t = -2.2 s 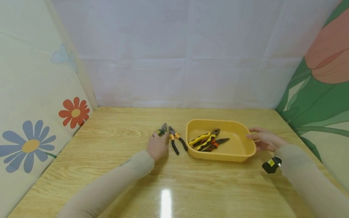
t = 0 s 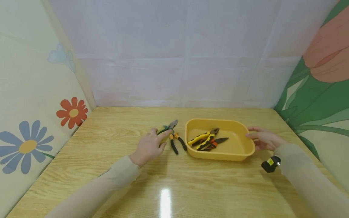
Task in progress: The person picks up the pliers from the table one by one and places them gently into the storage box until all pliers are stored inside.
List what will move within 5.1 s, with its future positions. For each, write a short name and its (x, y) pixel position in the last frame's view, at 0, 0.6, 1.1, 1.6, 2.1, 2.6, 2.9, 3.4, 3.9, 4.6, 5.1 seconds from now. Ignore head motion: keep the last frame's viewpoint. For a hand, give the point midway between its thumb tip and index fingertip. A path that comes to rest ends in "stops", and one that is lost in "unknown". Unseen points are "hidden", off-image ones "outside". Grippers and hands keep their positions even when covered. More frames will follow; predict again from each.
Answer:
green and yellow pliers: (165, 130) (173, 130) (180, 130) (186, 130) (192, 132) (199, 134) (203, 135) (207, 136) (214, 140) (217, 146) (216, 146)
left hand: (171, 137) (179, 139) (186, 139) (193, 139) (199, 141) (204, 143) (206, 144) (211, 144) (218, 148) (217, 149) (205, 141)

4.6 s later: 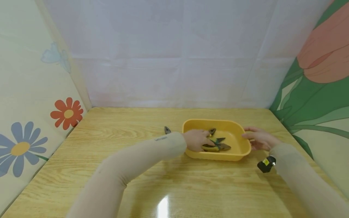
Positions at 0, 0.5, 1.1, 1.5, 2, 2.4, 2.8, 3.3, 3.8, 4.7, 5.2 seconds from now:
orange and black pliers: (167, 130) (167, 130) (167, 130) (172, 138) (172, 138) (172, 138) (172, 138) (169, 138) (168, 138) (169, 138) (164, 136)
left hand: (214, 149) (202, 141) (179, 136) (179, 139) (180, 138) (181, 139) (185, 144) (179, 144) (180, 141) (178, 142) (176, 138)

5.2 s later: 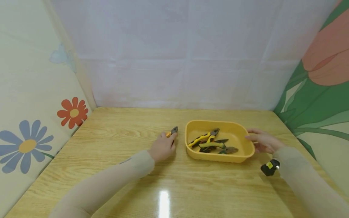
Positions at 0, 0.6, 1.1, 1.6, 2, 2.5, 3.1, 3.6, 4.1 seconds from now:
orange and black pliers: (170, 136) (167, 132) (168, 131) (174, 130) (178, 130) (183, 130) (189, 129) (196, 130) (201, 131)
left hand: (179, 139) (174, 136) (177, 135) (183, 134) (186, 135) (192, 135) (198, 135) (205, 136) (210, 136)

